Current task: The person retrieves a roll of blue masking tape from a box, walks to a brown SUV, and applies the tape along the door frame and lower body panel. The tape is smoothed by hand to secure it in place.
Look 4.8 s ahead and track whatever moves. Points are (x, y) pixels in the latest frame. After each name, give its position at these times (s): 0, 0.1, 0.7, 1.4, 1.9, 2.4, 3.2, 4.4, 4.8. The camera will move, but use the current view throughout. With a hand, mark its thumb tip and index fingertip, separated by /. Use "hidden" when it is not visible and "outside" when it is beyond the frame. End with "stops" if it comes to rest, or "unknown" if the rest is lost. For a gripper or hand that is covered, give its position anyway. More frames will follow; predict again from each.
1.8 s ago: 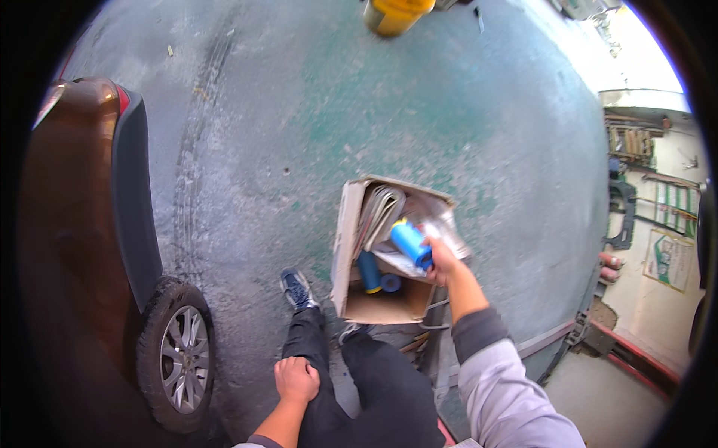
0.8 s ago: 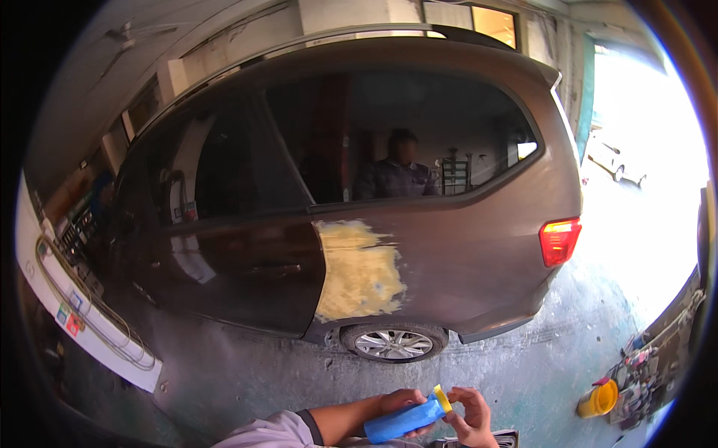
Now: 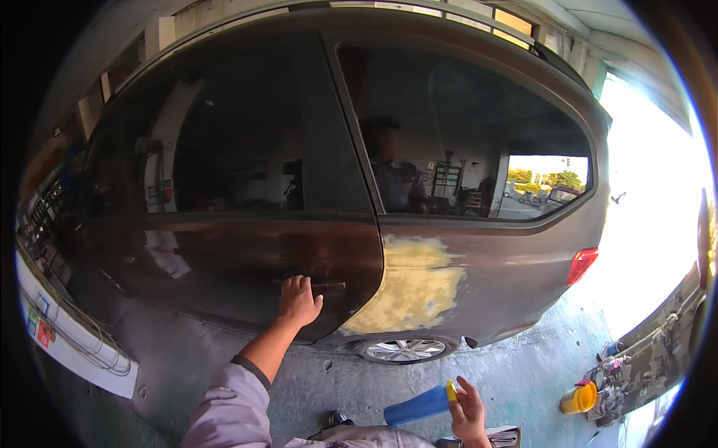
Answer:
blue masking film roll with yellow tape edge: (421, 405) (413, 405) (411, 379) (419, 361) (407, 360) (393, 378) (396, 401) outside outside
brown SUV rear door: (264, 196) (264, 193) (262, 207) (258, 217) (248, 217) (218, 247) (222, 303) (69, 343) (69, 343)
left hand: (320, 296)/(307, 281) (324, 297)/(312, 287) (299, 353)/(293, 340) (286, 371)/(286, 354) (289, 368)/(284, 358) (267, 398)/(266, 394) (260, 412)/(259, 394) outside/(243, 438) outside
right hand: (451, 404)/(459, 379) (444, 405)/(453, 379) (436, 371)/(438, 340) (441, 353)/(439, 320) (431, 353)/(429, 318) (416, 367)/(408, 333) (418, 392)/(408, 362) outside outside

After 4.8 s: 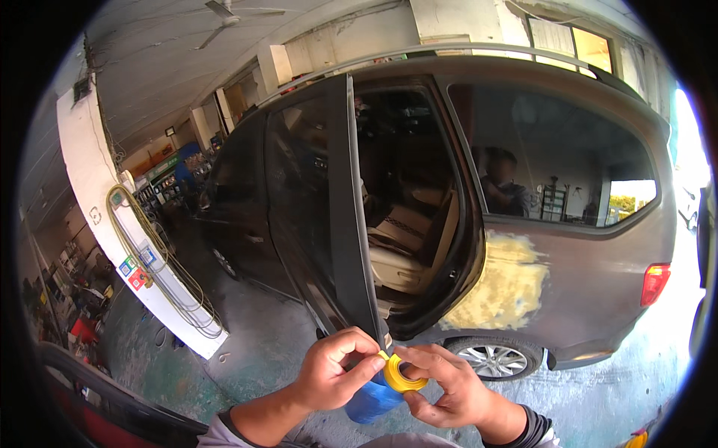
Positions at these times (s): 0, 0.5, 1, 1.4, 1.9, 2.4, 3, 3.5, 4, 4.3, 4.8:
blue masking film roll with yellow tape edge: (384, 390) (428, 357) (445, 171) (461, 149) (450, 176) (427, 215) (429, 207) (435, 189) (462, 141) (456, 155) (454, 165)
left hand: (380, 363)/(380, 359) (286, 109)/(280, 118) (296, 77)/(293, 83) (310, 87)/(308, 91) (308, 88)/(305, 93) (316, 80)/(315, 84) (311, 83)/(311, 89) (316, 68)/(316, 74) (316, 94)/(313, 89) stops
right hand: (408, 395)/(400, 347) (441, 338)/(446, 283) (402, 66)/(412, 65) (409, 49)/(412, 57) (416, 85)/(417, 93) (396, 113)/(398, 122) (410, 121)/(415, 125) (392, 89)/(399, 91) (396, 31)/(406, 47) (392, 43)/(404, 59) (390, 52)/(402, 70)

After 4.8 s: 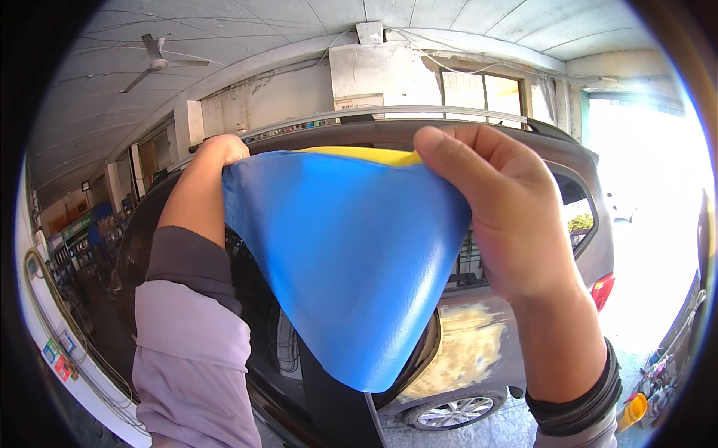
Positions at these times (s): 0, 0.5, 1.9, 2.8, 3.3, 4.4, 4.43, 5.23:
blue masking film roll with yellow tape edge: (426, 260) (383, 299) (329, 313) (398, 371) (278, 300) (252, 273) (253, 272) (319, 222)
left hand: (242, 171)/(236, 166) (251, 154)/(249, 165) (333, 349)/(322, 261) (340, 353)/(395, 225) (322, 284)/(337, 178) (301, 274)/(313, 171) (300, 272)/(312, 170) (300, 259)/(310, 169)
right hand: (424, 136)/(420, 160) (410, 208)/(406, 215) (272, 179)/(255, 201) (214, 163)/(208, 173) (214, 180)/(210, 185) (202, 184)/(200, 189) (203, 185)/(201, 190) (233, 183)/(232, 209)

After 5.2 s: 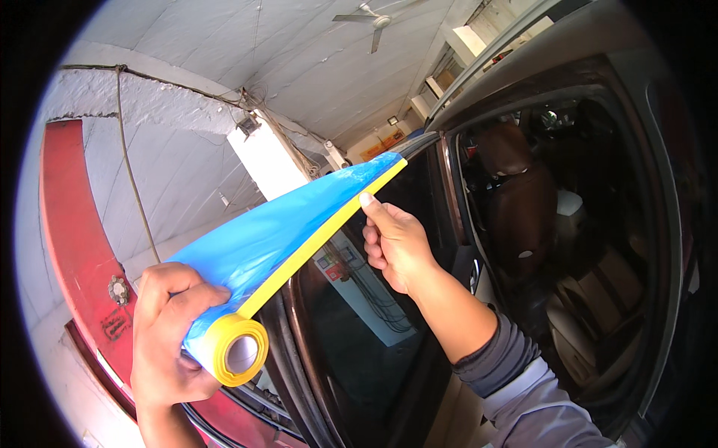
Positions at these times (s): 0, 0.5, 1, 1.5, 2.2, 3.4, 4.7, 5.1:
blue masking film roll with yellow tape edge: (221, 340) (224, 341) (223, 335) (219, 312) (237, 330) (254, 347) (287, 349) (279, 348)
left hand: (232, 350)/(217, 300) (231, 351)/(222, 301) (230, 347)/(226, 297) (221, 313)/(217, 282) (258, 294)/(282, 272) (279, 299)/(291, 294) (288, 288)/(282, 227) (299, 265)/(300, 262)
right hand: (363, 195)/(372, 222) (315, 236)/(332, 263) (307, 261)/(317, 279) (227, 351)/(248, 314) (231, 356)/(309, 310) (258, 365)/(267, 345) (288, 362)/(296, 355) (280, 360)/(286, 353)

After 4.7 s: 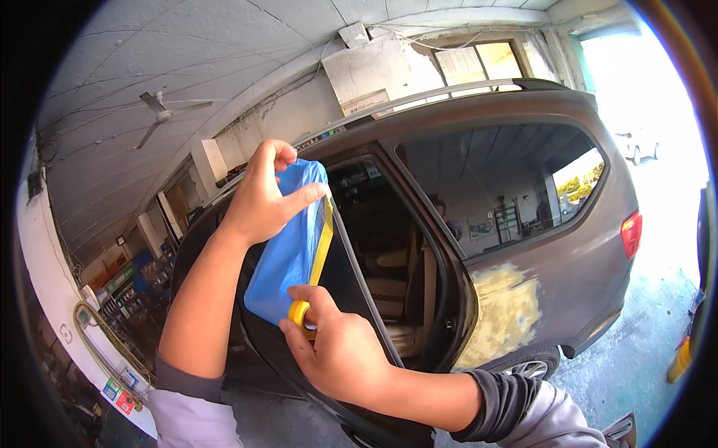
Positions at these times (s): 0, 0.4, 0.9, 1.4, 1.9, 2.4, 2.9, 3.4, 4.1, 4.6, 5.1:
blue masking film roll with yellow tape edge: (280, 305) (279, 299) (275, 284) (254, 296) (262, 311) (282, 315) (304, 309) (347, 366) (353, 373) (353, 376) (377, 390)
left hand: (320, 193)/(299, 168) (311, 189)/(297, 197) (280, 146)/(273, 156) (183, 169)/(177, 184) (174, 252)/(170, 263) (273, 243)/(300, 240) (307, 248)/(311, 242) (324, 201)/(315, 197) (329, 197)/(327, 173) (314, 211)/(332, 186) (312, 245)/(345, 215)
right hand: (285, 325)/(299, 294) (281, 322)/(295, 292) (283, 299)/(299, 267) (259, 290)/(277, 269) (261, 322)/(272, 290) (275, 332)/(275, 304) (301, 316)/(305, 285) (366, 360)/(377, 291) (381, 362)/(381, 312) (378, 359)/(379, 313) (406, 390)/(415, 342)

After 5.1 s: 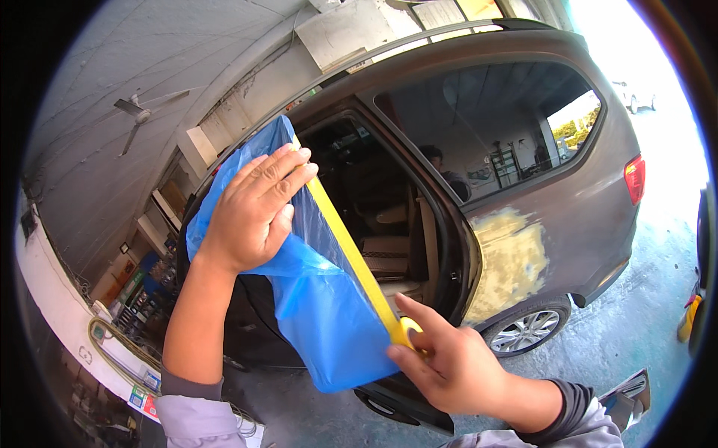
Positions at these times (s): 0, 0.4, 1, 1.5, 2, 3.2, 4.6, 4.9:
blue masking film roll with yellow tape edge: (370, 356) (418, 433) outside outside outside outside outside outside
left hand: (284, 207)/(313, 169) (290, 209)/(313, 171) (287, 227)/(312, 187) (353, 352)/(372, 319) (374, 381)/(391, 349) (407, 407)/(429, 383) (394, 397)/(414, 372) (406, 414)/(427, 392)
right hand: (401, 355)/(407, 299) (445, 427)/(448, 410) (448, 429)/(451, 431) (448, 427)/(449, 431) (451, 421)/(450, 429) (446, 424)/(446, 429) (447, 429)/(441, 429) (457, 431)/(448, 431)

